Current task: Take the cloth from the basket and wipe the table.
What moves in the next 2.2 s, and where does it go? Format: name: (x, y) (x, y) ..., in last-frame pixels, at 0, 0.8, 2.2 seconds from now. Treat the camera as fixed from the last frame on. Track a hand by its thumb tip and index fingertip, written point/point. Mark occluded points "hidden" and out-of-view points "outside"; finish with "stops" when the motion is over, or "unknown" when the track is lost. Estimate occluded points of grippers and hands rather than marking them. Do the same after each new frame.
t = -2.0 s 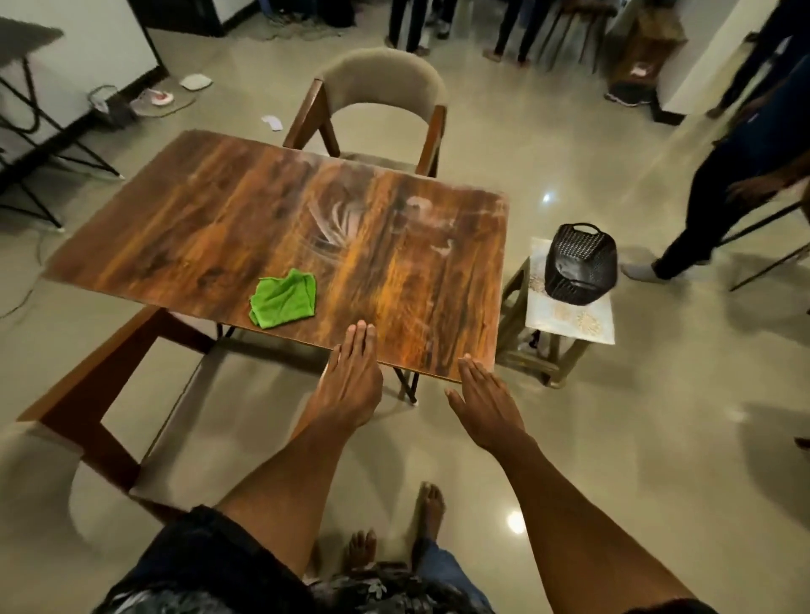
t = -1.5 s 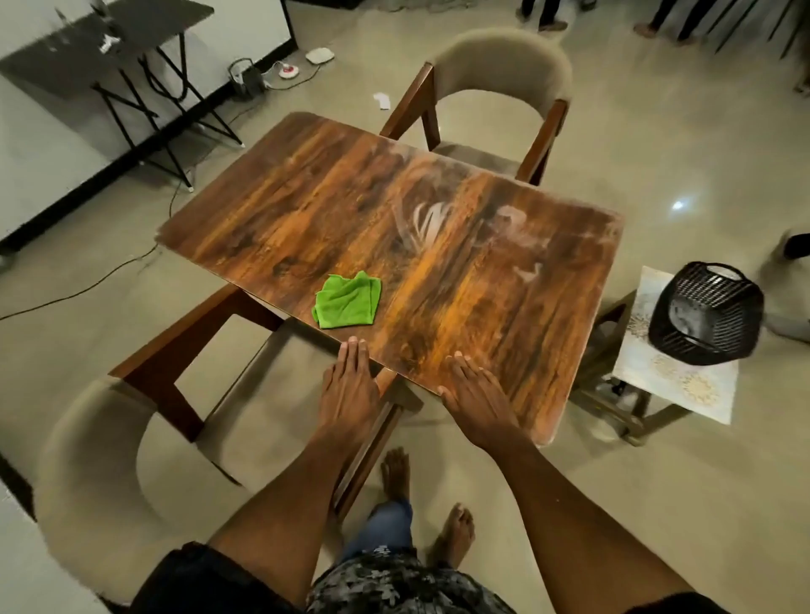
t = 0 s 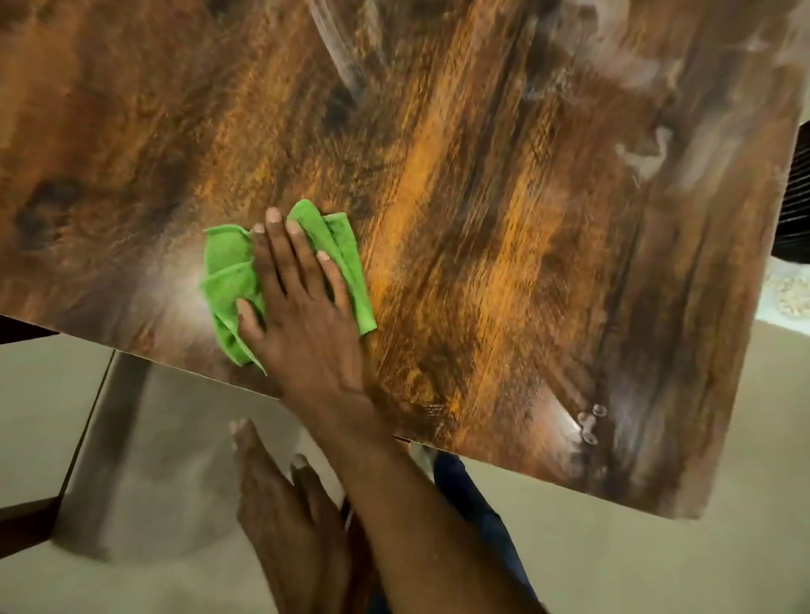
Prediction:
green cloth: hidden (468, 375) (531, 372)

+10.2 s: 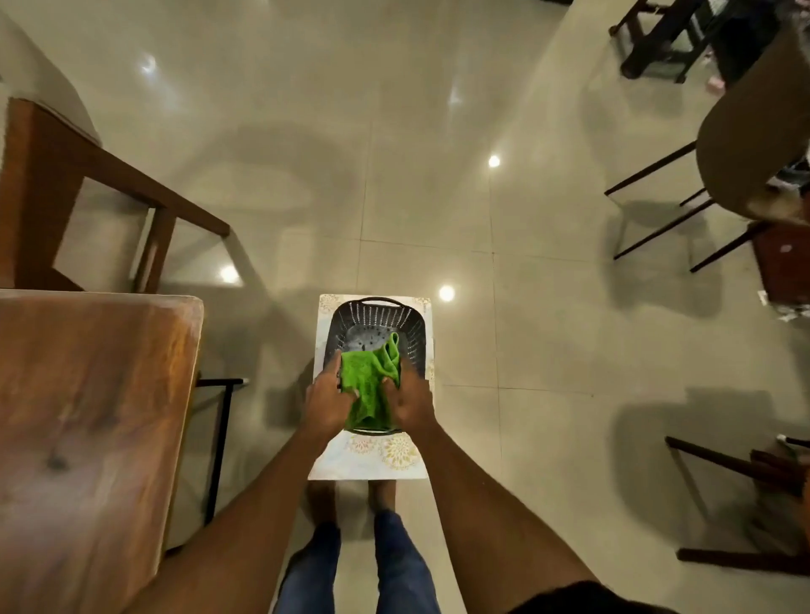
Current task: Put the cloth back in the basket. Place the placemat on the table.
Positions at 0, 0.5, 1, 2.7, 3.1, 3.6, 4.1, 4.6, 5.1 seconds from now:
green cloth: (370, 384) (373, 375) (374, 377) hidden (369, 378) (369, 378) (369, 378) (374, 375) (421, 376)
black plastic basket: (376, 354) (376, 354) (376, 354) (376, 354) (376, 354) (376, 354) (376, 354) (385, 360) (442, 369)
white floral placemat: (371, 392) (371, 392) (371, 392) (371, 392) (371, 392) (371, 392) (371, 392) (372, 386) (295, 312)
left hand: (349, 400)/(339, 353) (344, 398)/(346, 365) (335, 371)/(350, 340) outside outside (239, 474)/(226, 427) (314, 422)/(292, 411) (328, 427)/(310, 431) (259, 357)/(259, 352)
right hand: (385, 376)/(397, 350) (393, 379)/(397, 364) (407, 361)/(403, 338) outside (39, 570)/(15, 522) (402, 401)/(402, 365) (416, 390)/(431, 367) (428, 394)/(430, 379) (468, 414)/(473, 403)

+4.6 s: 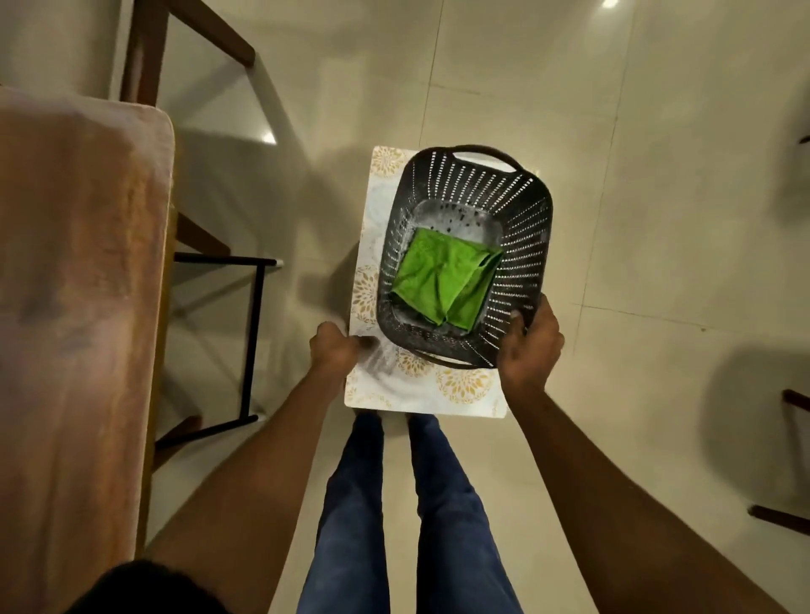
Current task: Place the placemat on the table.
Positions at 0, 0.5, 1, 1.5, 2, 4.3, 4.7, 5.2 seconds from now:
green cloth: (445, 279) (518, 289) (448, 274) (449, 269) hidden hidden hidden hidden
black plastic basket: (464, 257) (555, 282) (470, 257) (468, 255) (468, 255) hidden hidden hidden
white floral placemat: (437, 291) (322, 155) (257, 121) outside hidden hidden outside outside
left hand: (374, 340)/(350, 341) (271, 232)/(272, 223) (214, 190)/(219, 168) (85, 131)/(114, 166) unknown
right hand: (525, 316)/(530, 293) (586, 355)/(595, 339) (521, 314)/(525, 296) (537, 261)/(573, 249) outside/(603, 11) unknown

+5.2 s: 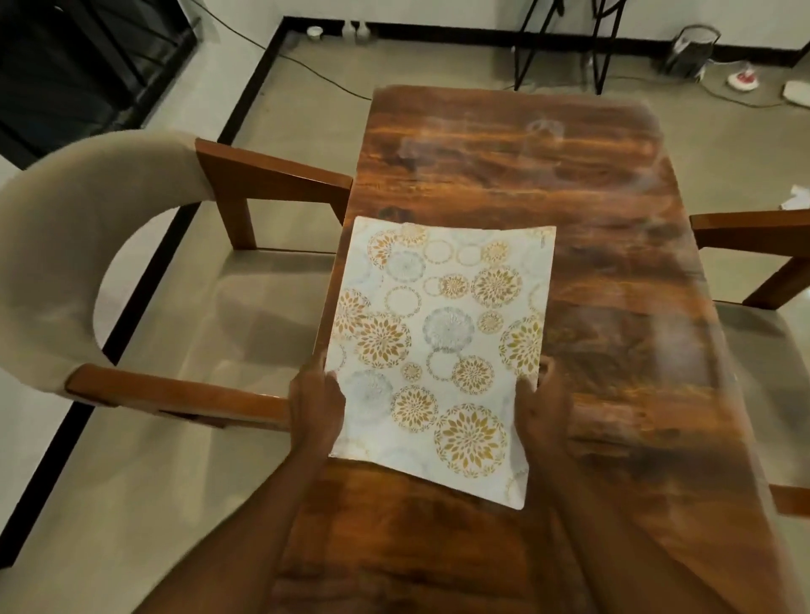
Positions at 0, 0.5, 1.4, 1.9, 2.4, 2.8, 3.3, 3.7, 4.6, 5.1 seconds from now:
white floral placemat: (448, 332) (452, 282) (451, 268) (620, 301) (608, 287) (605, 288) (611, 277) (613, 273) stops
white floral placemat: (353, 301) (363, 267) (367, 264) (436, 276) stops
left hand: (325, 373)/(331, 359) (341, 329)/(335, 306) (340, 319)/(345, 294) (342, 319)/(342, 298) (534, 339)/(522, 298) (572, 349)/(562, 302) (583, 340)/(572, 293) (584, 334)/(574, 288) (576, 311)/(565, 266) (476, 349)/(469, 302)
right hand: (519, 365)/(527, 366) (523, 314)/(531, 302) (522, 302)/(526, 285) (703, 341)/(706, 322) (695, 321)/(710, 304) (662, 345)/(679, 320) (673, 330)/(688, 304) (675, 323)/(688, 299) (674, 323)/(689, 297) (593, 330)/(605, 296)

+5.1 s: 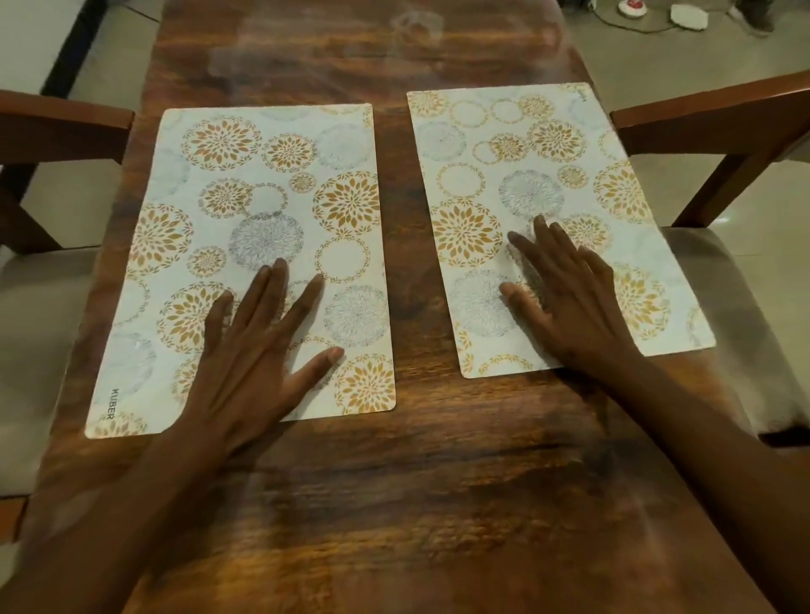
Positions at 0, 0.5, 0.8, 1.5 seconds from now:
left hand: (335, 347)/(316, 273) (336, 329)/(316, 257) (337, 319)/(318, 249) (339, 315)/(314, 247)
right hand: (510, 283)/(521, 230) (503, 277)/(516, 229) (502, 274)/(513, 227) (499, 269)/(509, 224)

